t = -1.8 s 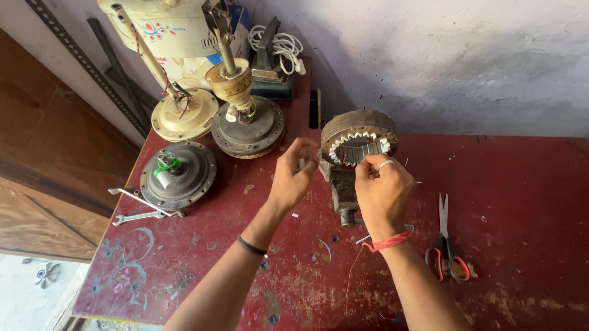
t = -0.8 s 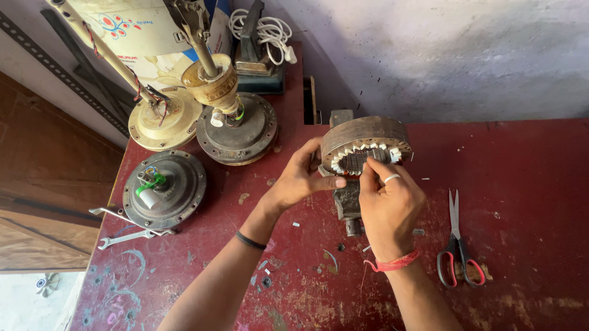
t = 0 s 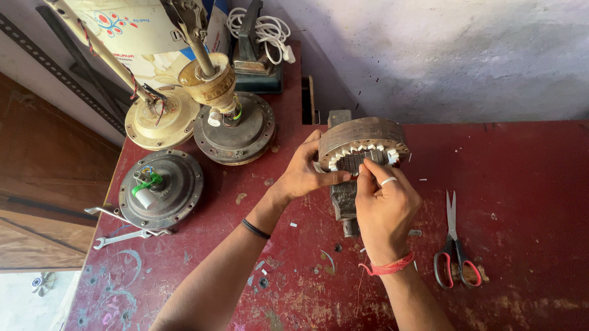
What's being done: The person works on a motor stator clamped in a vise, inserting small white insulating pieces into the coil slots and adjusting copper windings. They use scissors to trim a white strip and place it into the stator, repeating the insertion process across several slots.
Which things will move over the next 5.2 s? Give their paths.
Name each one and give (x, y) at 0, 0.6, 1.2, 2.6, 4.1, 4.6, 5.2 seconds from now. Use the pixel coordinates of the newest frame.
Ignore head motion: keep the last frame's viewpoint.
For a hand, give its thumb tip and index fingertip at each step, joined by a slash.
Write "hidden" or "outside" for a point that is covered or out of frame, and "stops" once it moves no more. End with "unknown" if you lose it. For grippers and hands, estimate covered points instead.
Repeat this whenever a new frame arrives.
small white insulating strip: hidden hidden hidden hidden hidden (369, 203) (355, 181)
right hand: (364, 167)/(366, 158) (358, 165)/(361, 157) (340, 196)/(346, 179) (340, 207)/(339, 198) (314, 189)/(315, 193) (376, 213)/(379, 206) (361, 187)/(359, 177)

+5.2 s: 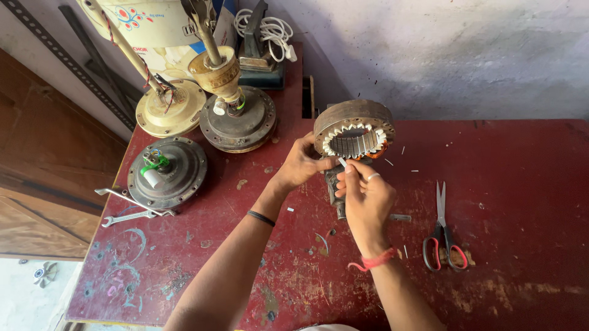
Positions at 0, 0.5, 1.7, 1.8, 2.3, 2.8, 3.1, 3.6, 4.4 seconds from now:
small white insulating strip: (343, 163) (337, 161) hidden hidden (333, 156) (339, 162) (338, 159) (337, 156) (353, 171)
right hand: (348, 168)/(347, 160) (337, 167)/(341, 160) (337, 160)/(338, 159) (337, 159)/(336, 159) (334, 156)/(339, 159) (338, 169)/(342, 167) (337, 165)/(339, 166) (337, 164)/(338, 164) (356, 184)/(356, 182)

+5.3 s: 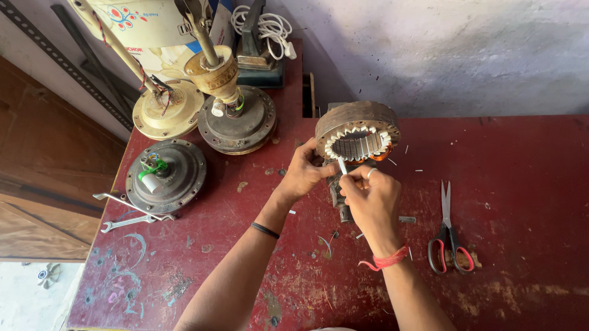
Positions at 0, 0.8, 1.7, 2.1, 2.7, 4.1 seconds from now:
small white insulating strip: (342, 166) (346, 166) (339, 152) (355, 169) (342, 166) hidden
right hand: (344, 177)/(343, 179) (349, 174)/(347, 177) (337, 162)/(340, 169) (353, 177)/(352, 177) (346, 174)/(345, 168) (340, 164)/(341, 164)

